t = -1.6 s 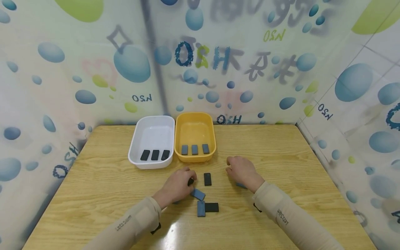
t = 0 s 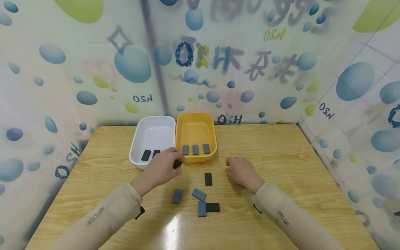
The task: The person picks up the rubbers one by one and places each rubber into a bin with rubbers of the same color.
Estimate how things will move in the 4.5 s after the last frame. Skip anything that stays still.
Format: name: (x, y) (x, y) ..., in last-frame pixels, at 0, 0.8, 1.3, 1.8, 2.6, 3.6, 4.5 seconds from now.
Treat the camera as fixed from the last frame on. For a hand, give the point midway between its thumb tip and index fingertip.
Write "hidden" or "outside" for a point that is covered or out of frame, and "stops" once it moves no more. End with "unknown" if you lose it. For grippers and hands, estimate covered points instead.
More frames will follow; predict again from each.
black rectangular rubber: (177, 164) (162, 145) (154, 140) (147, 134) (147, 135) (149, 141) (150, 145)
left hand: (179, 165) (164, 147) (155, 142) (148, 136) (147, 136) (151, 139) (150, 141)

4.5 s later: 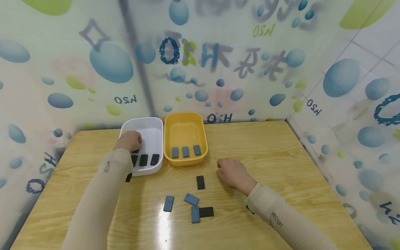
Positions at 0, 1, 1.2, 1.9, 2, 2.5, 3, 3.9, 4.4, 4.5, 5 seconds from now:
left hand: (135, 145) (137, 139) (140, 143) (150, 158) (152, 162) (157, 175) (157, 187) (156, 191) stops
right hand: (215, 170) (216, 171) (217, 171) (219, 172) (220, 172) (226, 167) (230, 173) (231, 186) stops

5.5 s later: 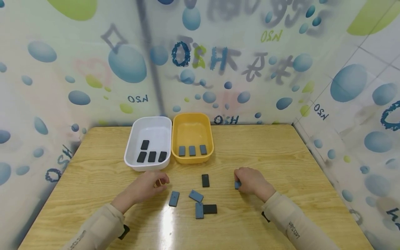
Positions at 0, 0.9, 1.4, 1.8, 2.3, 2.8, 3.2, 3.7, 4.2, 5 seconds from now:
blue rectangular rubber: (238, 185) (236, 184) (234, 179) (232, 176) (230, 173) (224, 168) (220, 163) (215, 157) (204, 149) (193, 139)
right hand: (236, 186) (232, 185) (231, 180) (229, 178) (226, 175) (219, 168) (216, 164) (210, 158) (200, 150) (190, 141)

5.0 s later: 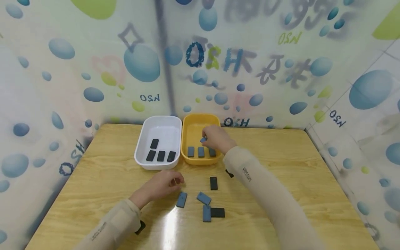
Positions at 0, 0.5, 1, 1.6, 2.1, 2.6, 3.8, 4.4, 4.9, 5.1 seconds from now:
blue rectangular rubber: (204, 140) (198, 138) (191, 137) stops
left hand: (178, 186) (178, 186) (175, 186) (175, 186) (173, 186) (173, 187) (183, 187) (192, 187) (204, 187) (206, 186)
right hand: (200, 142) (195, 141) (188, 139) (187, 139) (186, 140) (187, 138) (208, 139) (226, 154) (234, 167) (234, 169)

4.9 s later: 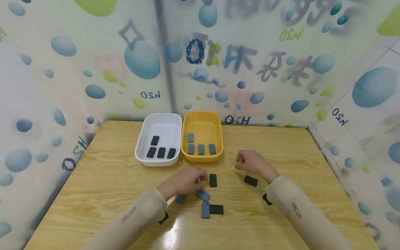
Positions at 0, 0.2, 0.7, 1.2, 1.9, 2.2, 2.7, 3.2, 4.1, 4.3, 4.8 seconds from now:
black rectangular rubber: (213, 181) (213, 181) (213, 181) (214, 178) (217, 179) (218, 178) (217, 177) (215, 177) (205, 177) (203, 177) (197, 172)
left hand: (203, 184) (205, 183) (207, 179) (216, 181) (216, 181) (217, 181) (217, 181) (215, 180) (205, 180) (204, 180) (198, 175)

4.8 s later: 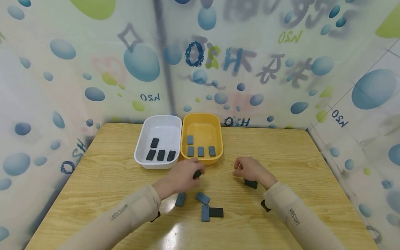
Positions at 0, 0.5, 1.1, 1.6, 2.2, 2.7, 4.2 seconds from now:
black rectangular rubber: (197, 174) (188, 169) (175, 163) (164, 155) (157, 145) (161, 140) (162, 143)
left hand: (198, 177) (190, 171) (177, 164) (165, 157) (159, 147) (162, 142) (165, 141)

